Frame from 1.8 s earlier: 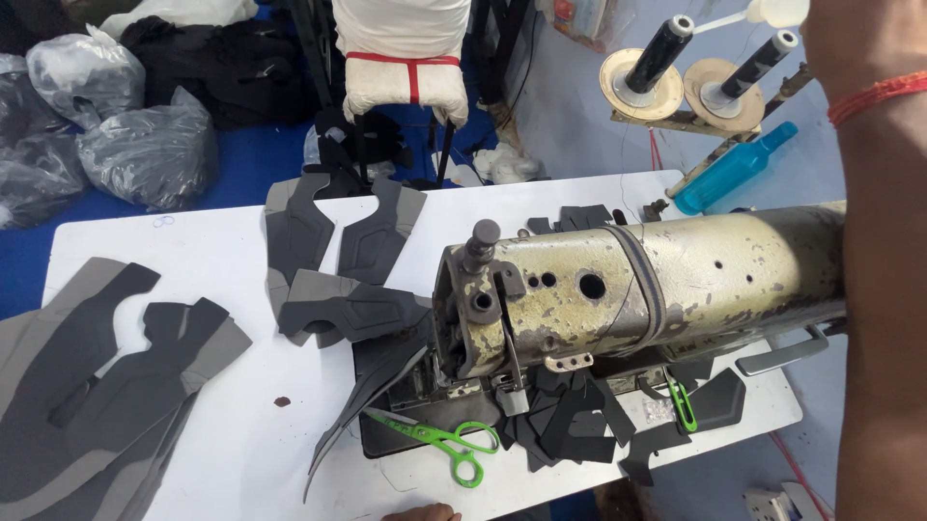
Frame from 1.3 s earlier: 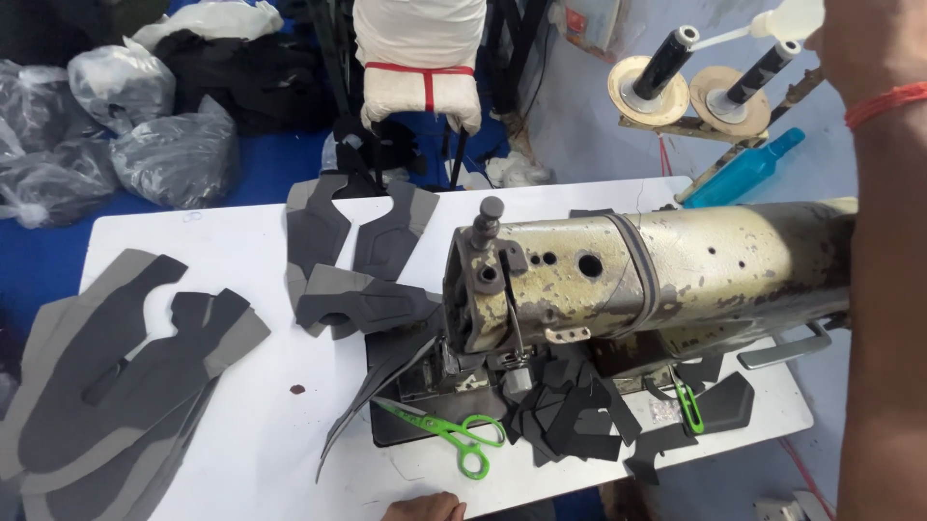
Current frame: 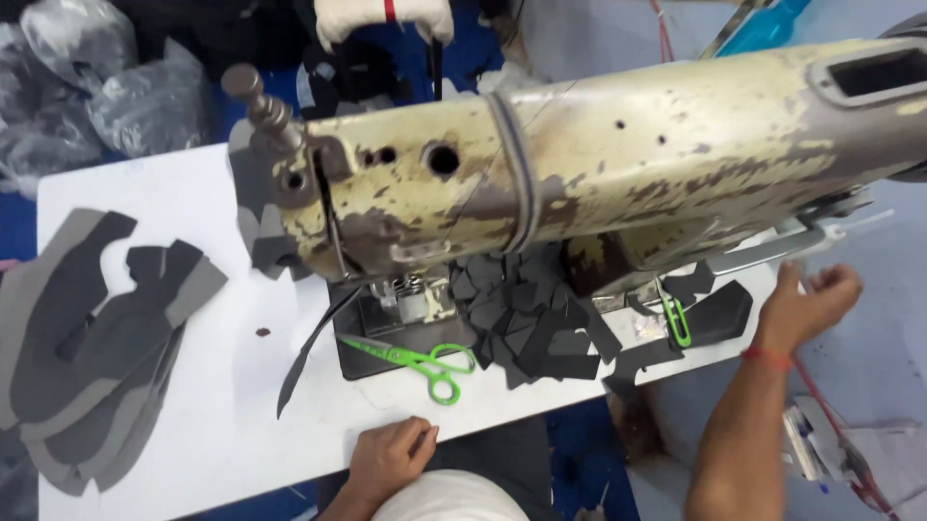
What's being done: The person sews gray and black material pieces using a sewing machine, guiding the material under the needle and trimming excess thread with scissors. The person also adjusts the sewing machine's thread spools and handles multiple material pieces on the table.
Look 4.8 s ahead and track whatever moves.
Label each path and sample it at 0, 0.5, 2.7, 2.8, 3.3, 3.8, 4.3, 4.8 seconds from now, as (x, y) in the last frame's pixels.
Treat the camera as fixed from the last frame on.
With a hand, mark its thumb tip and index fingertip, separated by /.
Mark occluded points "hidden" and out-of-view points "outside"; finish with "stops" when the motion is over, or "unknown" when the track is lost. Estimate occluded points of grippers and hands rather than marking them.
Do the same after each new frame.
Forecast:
small white oil bottle with nozzle: (811, 243) hidden hidden hidden hidden (691, 291) hidden hidden
small black fabric strip: (558, 352) (558, 332) hidden (483, 413) (310, 474) (535, 385) (400, 395) (367, 400)
gray and black shoe upper: (94, 330) (94, 330) (86, 321) (68, 324) (31, 394) (424, 386) (407, 403) (395, 402)
left hand: (435, 435)/(424, 435) (434, 431)/(421, 433) (79, 332)/outside (66, 344)/outside (2, 457)/outside (367, 446)/(373, 422) (359, 426)/(370, 408) (337, 434)/(359, 405)
right hand: (782, 277)/(818, 275) (543, 356)/(555, 348) unknown

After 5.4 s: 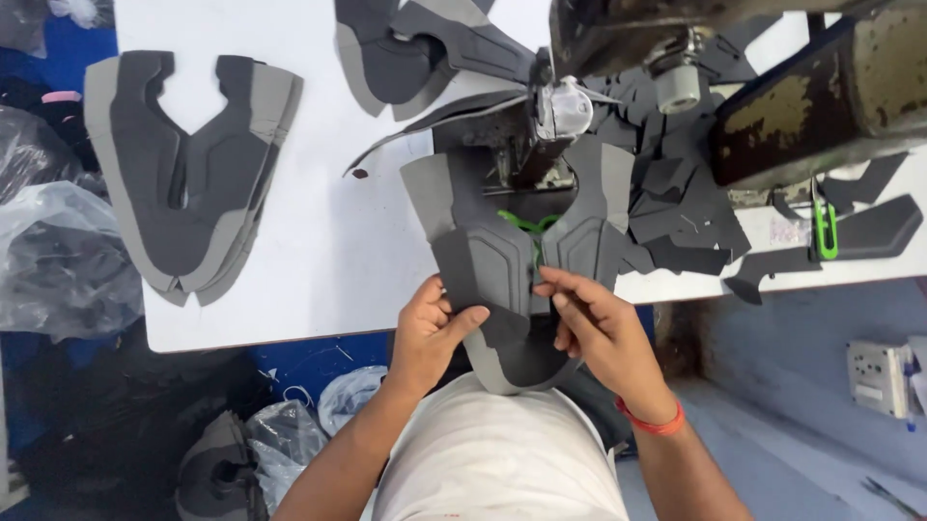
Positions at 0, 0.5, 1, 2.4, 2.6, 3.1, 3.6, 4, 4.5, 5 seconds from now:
small black fabric strip: (466, 282) (465, 276) (463, 277) (461, 274) (460, 275) (459, 277) (459, 278) (462, 280) (474, 294) (491, 309)
gray and black shoe upper: (524, 275) (525, 269) (520, 265) (538, 266) (539, 267) (539, 269) (539, 270) (531, 267) (533, 276) (543, 277)
left hand: (481, 312)/(476, 279) (484, 304)/(464, 266) (485, 301)/(466, 263) (503, 313)/(498, 296) (506, 315)/(497, 299) (506, 318)/(498, 300) (505, 318)/(497, 298) (509, 319)/(504, 298) (519, 340)/(519, 322) (531, 362)/(533, 341)
right hand: (560, 298)/(544, 272) (549, 310)/(533, 273) (533, 315)/(534, 268) (590, 299)/(597, 266) (592, 301)/(601, 268) (592, 305)/(601, 272) (594, 308)/(603, 275) (628, 287)/(640, 262) (542, 342)/(544, 311) (554, 359)/(556, 337)

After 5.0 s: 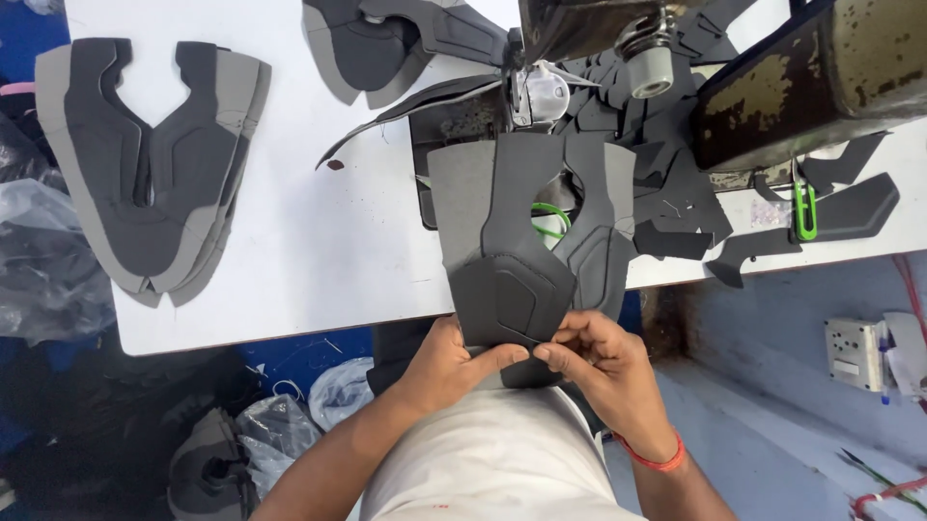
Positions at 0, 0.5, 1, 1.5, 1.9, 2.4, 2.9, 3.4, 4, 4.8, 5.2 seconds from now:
small black fabric strip: (479, 301) (519, 295) (527, 306) (521, 299) (510, 267) (508, 245) (506, 197) (516, 171) (519, 160) (521, 128) (527, 123)
gray and black shoe upper: (533, 268) (576, 265) (582, 266) (571, 263) (556, 233) (546, 218) (539, 188) (549, 174) (550, 169) (547, 145) (548, 139)
left hand: (521, 356)/(523, 333) (546, 346)/(543, 318) (537, 282)/(492, 293) (523, 264)/(480, 288) (511, 218)/(471, 247) (507, 188)/(487, 214) (506, 134)/(495, 160) (514, 108)/(496, 129) (526, 131)/(504, 103) (511, 144)/(480, 78) (509, 127)/(477, 66)
right hand: (545, 351)/(547, 329) (577, 348)/(586, 337) (575, 346)/(582, 335) (576, 344)/(594, 310) (563, 319)/(578, 280) (556, 302)/(572, 268) (557, 253)/(587, 194) (571, 213)/(599, 146) (577, 203)/(602, 133) (571, 147)/(584, 99) (569, 139)/(585, 109)

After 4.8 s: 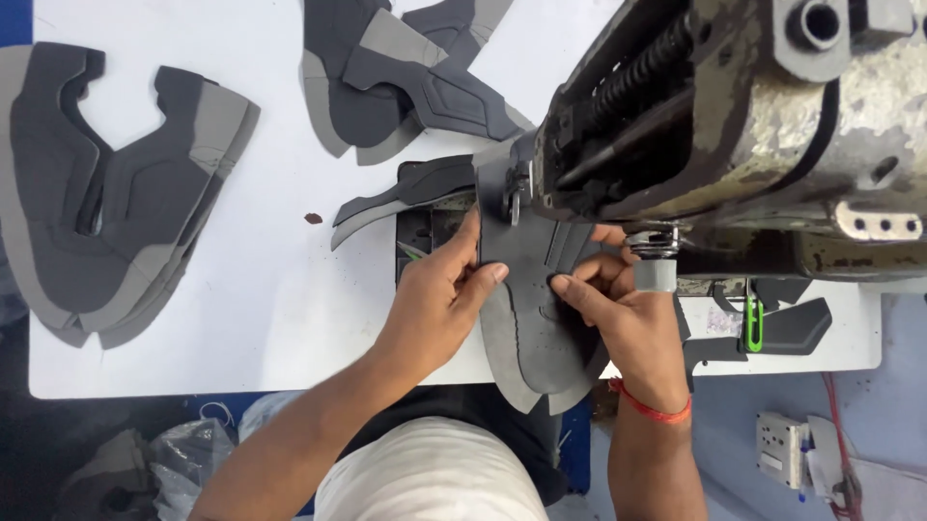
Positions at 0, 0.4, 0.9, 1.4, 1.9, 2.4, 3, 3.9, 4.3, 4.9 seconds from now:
small black fabric strip: (516, 253) (522, 244) (503, 237) hidden hidden hidden hidden hidden hidden hidden
gray and black shoe upper: (539, 275) (540, 264) (488, 256) (477, 248) (476, 252) (478, 237) (486, 237) (516, 238) (522, 231) (519, 238)
left hand: (504, 271)/(483, 196) (504, 249)/(481, 179) (499, 201)/(524, 155) (497, 258)/(516, 172) (493, 258)/(520, 173) (494, 222)/(526, 142) (500, 215)/(525, 130) (511, 200)/(507, 134) (507, 217)/(504, 168) (506, 223)/(494, 185)
right hand: (562, 280)/(581, 234) (561, 266)/(581, 239) (524, 261)/(546, 244) (551, 255)/(558, 242) (559, 250)/(570, 224) (561, 219)/(561, 224) (534, 304)/(504, 315) (550, 290)/(551, 275) (591, 266)/(597, 260) (612, 242)/(607, 240)

